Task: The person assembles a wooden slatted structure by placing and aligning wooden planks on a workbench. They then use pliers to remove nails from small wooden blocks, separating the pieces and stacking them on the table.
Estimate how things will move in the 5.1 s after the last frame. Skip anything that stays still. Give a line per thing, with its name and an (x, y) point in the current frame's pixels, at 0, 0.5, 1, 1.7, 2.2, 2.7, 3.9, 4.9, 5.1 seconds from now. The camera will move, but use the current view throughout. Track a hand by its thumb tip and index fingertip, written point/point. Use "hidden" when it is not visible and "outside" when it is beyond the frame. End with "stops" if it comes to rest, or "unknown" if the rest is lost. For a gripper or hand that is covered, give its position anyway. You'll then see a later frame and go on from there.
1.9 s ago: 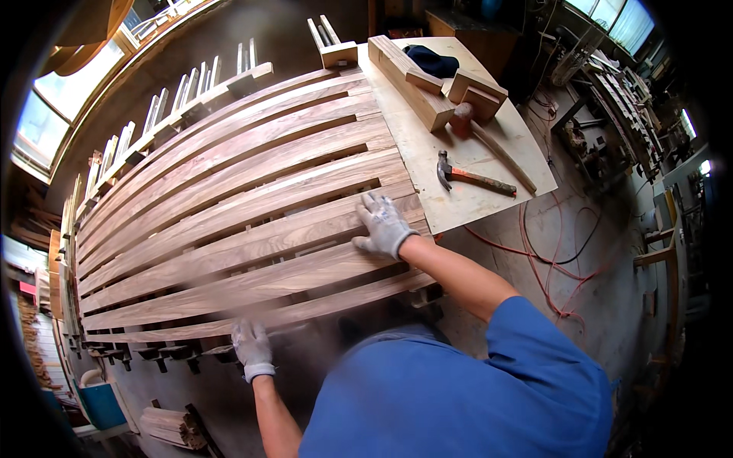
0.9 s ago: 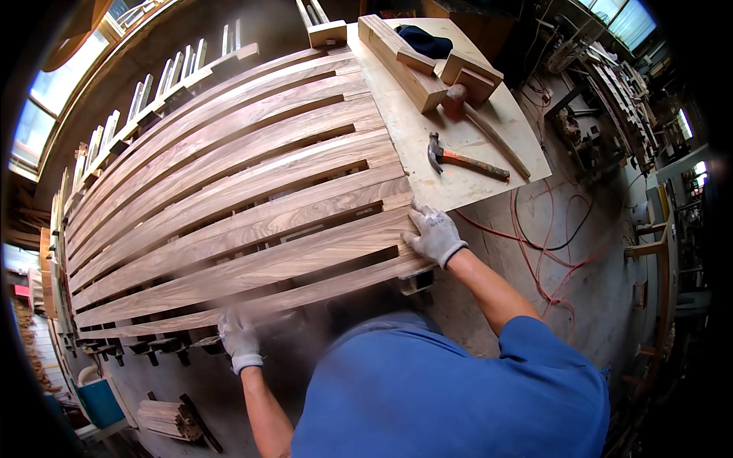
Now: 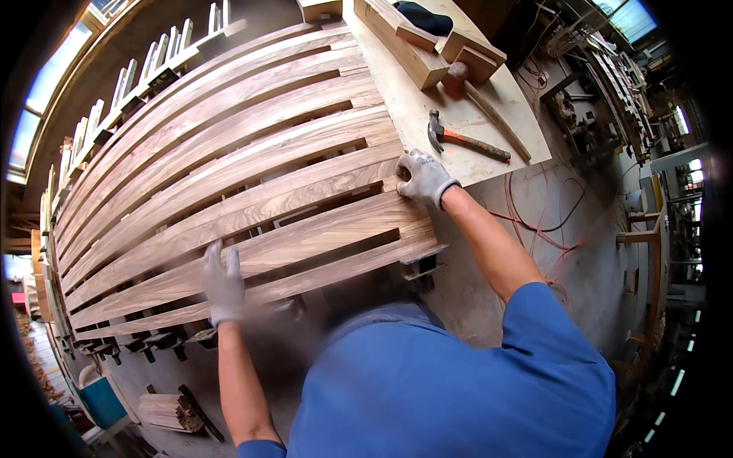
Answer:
left hand: (233, 252)/(219, 243) (253, 182)/(230, 175) (248, 185)/(226, 180) (246, 184)/(224, 179) (244, 190)/(223, 185) (243, 189)/(221, 185) (247, 183)/(225, 184) (251, 179)/(226, 177) (252, 178)/(225, 177)
right hand: (401, 185)/(403, 174) (408, 184)/(409, 175) (402, 192)/(400, 182) (399, 184)/(399, 180) (446, 158)/(449, 160) (430, 175)/(434, 177) (405, 163)/(406, 162) (431, 142)/(435, 136) (432, 177)/(434, 168)

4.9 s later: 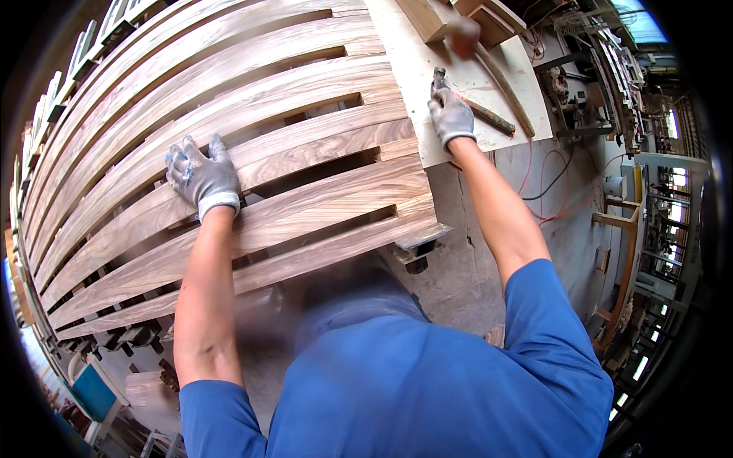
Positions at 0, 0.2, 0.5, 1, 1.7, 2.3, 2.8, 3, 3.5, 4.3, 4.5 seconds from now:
right hand: (430, 101)/(434, 94) (431, 143)/(433, 132) (392, 235)/(400, 210) (384, 236)/(404, 220) (400, 267)/(411, 250) (417, 247)/(430, 232) (428, 229)/(434, 212) (433, 222)/(437, 204) (412, 213)/(430, 198) (347, 338)/(345, 322) (323, 336)/(326, 319)

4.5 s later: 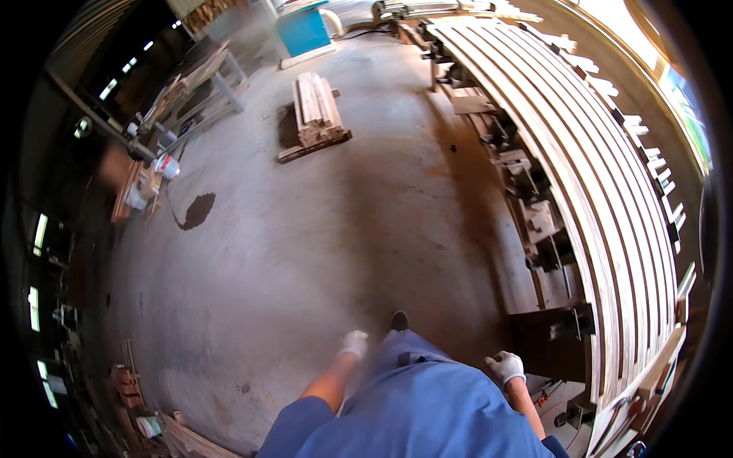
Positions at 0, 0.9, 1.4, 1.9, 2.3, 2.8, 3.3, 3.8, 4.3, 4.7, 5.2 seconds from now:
left hand: (361, 340)/(364, 338) (346, 296)/(340, 299) (338, 227)/(339, 230) (327, 152)/(327, 152) (338, 128)/(339, 127) (352, 100)/(352, 103) (368, 77)/(367, 80) (378, 70)/(378, 71) (409, 41)/(411, 44) (423, 38)/(431, 41) (423, 39)/(432, 44)
right hand: (486, 360)/(496, 362) (461, 263)/(465, 264) (413, 147)/(416, 156) (385, 95)/(390, 102) (418, 40)/(423, 43) (446, 47)/(458, 44) stops

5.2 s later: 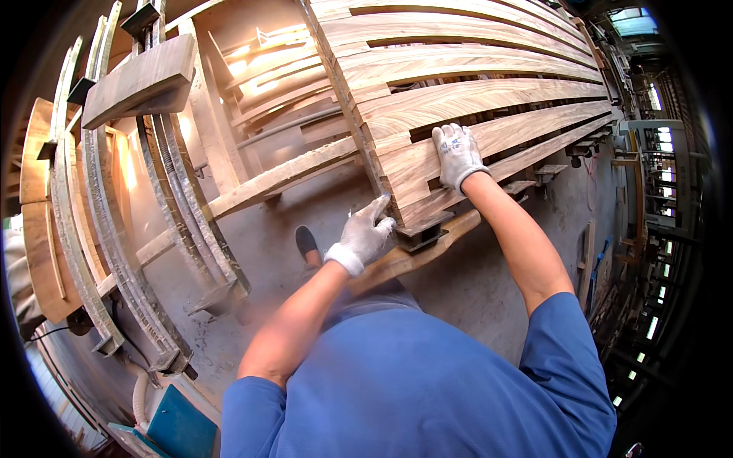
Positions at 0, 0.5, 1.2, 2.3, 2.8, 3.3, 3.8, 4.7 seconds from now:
left hand: (390, 222)/(385, 197) (389, 217)/(384, 194) (392, 223)/(389, 199) (395, 234)/(391, 212) (394, 239)/(388, 215) (397, 241)/(393, 214) (396, 249)/(396, 219) (369, 235)/(366, 228)

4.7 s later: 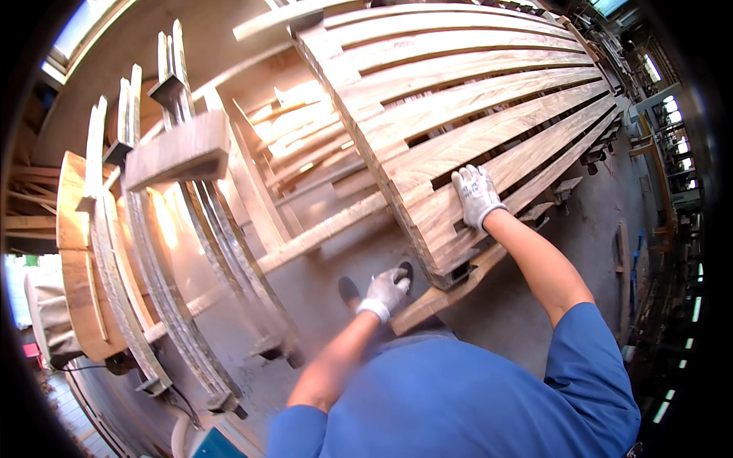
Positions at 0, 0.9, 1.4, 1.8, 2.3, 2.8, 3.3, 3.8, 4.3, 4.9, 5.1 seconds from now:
left hand: (408, 279)/(404, 272) (359, 296)/(360, 284) (516, 321)/(517, 311) (554, 303)/(553, 297) (584, 257)/(583, 254) (556, 233)/(551, 232) (550, 243)/(539, 238) (584, 199)/(581, 198) (595, 195)/(596, 195) (614, 185)/(612, 185) (624, 173)/(624, 173)
right hand: (465, 202)/(457, 173) (485, 274)/(492, 268) (466, 365)/(467, 368) (466, 358)/(464, 361) (512, 332)/(505, 334) (537, 325)/(529, 329) (597, 288)/(595, 288) (595, 283)/(591, 286) (612, 262)/(608, 265) (619, 250)/(618, 253) (619, 238)/(617, 241)

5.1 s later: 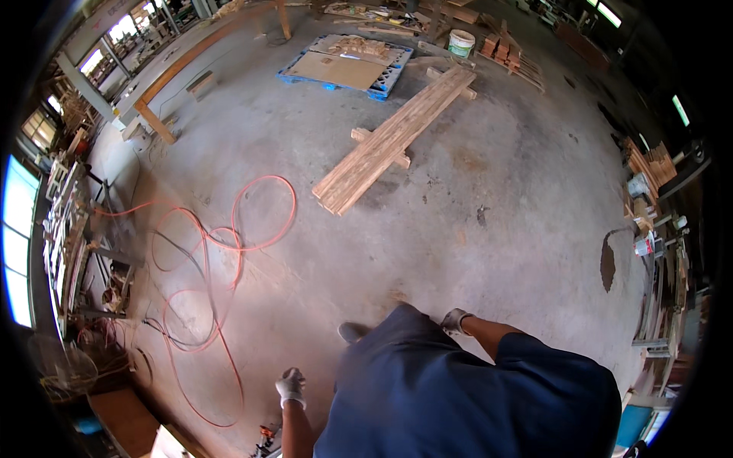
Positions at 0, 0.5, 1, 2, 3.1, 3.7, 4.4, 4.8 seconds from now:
left hand: (296, 370)/(297, 370) (285, 329)/(288, 331) (265, 298)/(267, 301) (240, 237)/(239, 239) (238, 246)/(235, 248) (236, 241)/(235, 244) (231, 265)/(232, 269) (219, 220)/(219, 222)
right hand: (439, 328)/(445, 330) (394, 276)/(402, 278) (374, 212)/(379, 213) (339, 237)/(344, 250) (347, 232)/(352, 241) (348, 239)/(352, 246) (343, 205)/(347, 212) (326, 213)/(333, 220)

